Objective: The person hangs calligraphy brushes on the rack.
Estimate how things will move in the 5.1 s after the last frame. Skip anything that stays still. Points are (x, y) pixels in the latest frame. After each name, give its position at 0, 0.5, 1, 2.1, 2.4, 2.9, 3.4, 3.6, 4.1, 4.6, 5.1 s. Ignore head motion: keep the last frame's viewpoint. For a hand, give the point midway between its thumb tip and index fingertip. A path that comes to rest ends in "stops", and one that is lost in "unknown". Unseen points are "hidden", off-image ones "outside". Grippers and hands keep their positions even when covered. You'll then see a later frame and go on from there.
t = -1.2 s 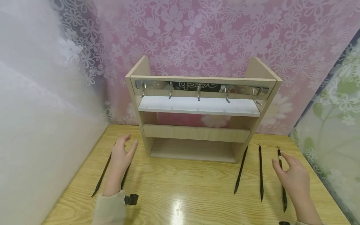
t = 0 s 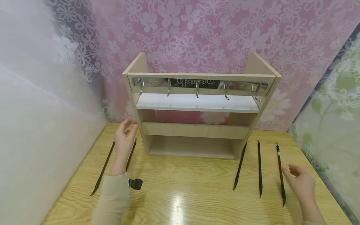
brown calligraphy brush with white label: (281, 174) (281, 174) (281, 174) (281, 174) (280, 174) (281, 174) (282, 175) (282, 175) (283, 171) (281, 166) (276, 159)
left hand: (138, 122) (138, 118) (143, 114) stops
right hand: (289, 167) (289, 169) (287, 171) (286, 171) (285, 172) (284, 172) (285, 173) (285, 173) (284, 169) (284, 163) (277, 160)

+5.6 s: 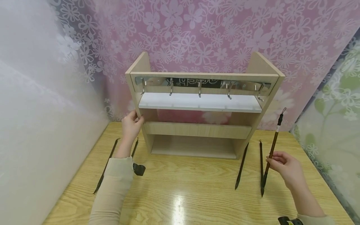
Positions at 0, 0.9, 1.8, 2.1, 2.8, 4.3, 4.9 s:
brown calligraphy brush with white label: (272, 153) (263, 149) (255, 148) (255, 148) (253, 146) (246, 138) (246, 133)
right hand: (271, 156) (262, 154) (254, 156) (254, 156) (252, 154) (245, 144) (246, 140)

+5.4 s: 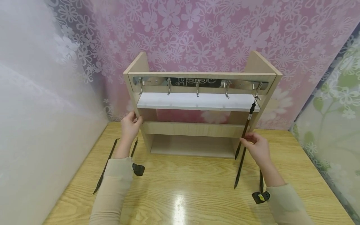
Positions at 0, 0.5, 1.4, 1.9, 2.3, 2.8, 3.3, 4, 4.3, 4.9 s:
right hand: (245, 138) (244, 137) (245, 137) (248, 140) (252, 143) (259, 148) (262, 151) (264, 155) (265, 157) (265, 161)

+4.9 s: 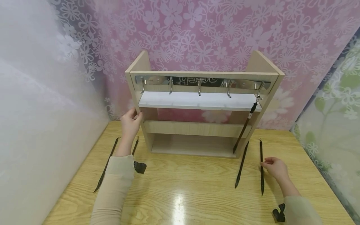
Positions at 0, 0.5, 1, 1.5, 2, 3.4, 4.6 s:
black calligraphy brush: (262, 167) (262, 167) (262, 168) (262, 168) (262, 168) (263, 157) (262, 149)
right hand: (266, 161) (266, 162) (265, 163) (265, 163) (265, 164) (265, 156) (261, 152)

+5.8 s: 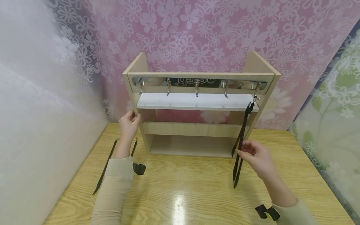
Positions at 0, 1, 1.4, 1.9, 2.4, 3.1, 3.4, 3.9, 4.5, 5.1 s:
black calligraphy brush: (241, 142) (226, 138) (225, 137) (224, 137) (224, 138) (223, 138) (223, 139) (224, 139) (224, 139) (221, 134)
right hand: (241, 149) (227, 144) (226, 143) (225, 143) (225, 143) (225, 143) (225, 144) (225, 143) (225, 142) (222, 138)

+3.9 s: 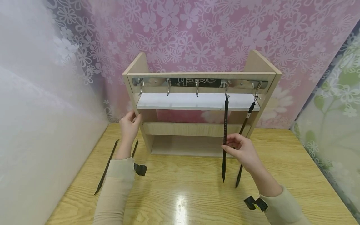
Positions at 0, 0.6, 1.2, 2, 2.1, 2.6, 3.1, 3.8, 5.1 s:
black calligraphy brush: (225, 139) (225, 139) (222, 134) (222, 126) stops
right hand: (226, 143) (226, 142) (223, 138) (224, 131) (224, 131) (223, 131) (222, 132) (220, 132) (225, 135)

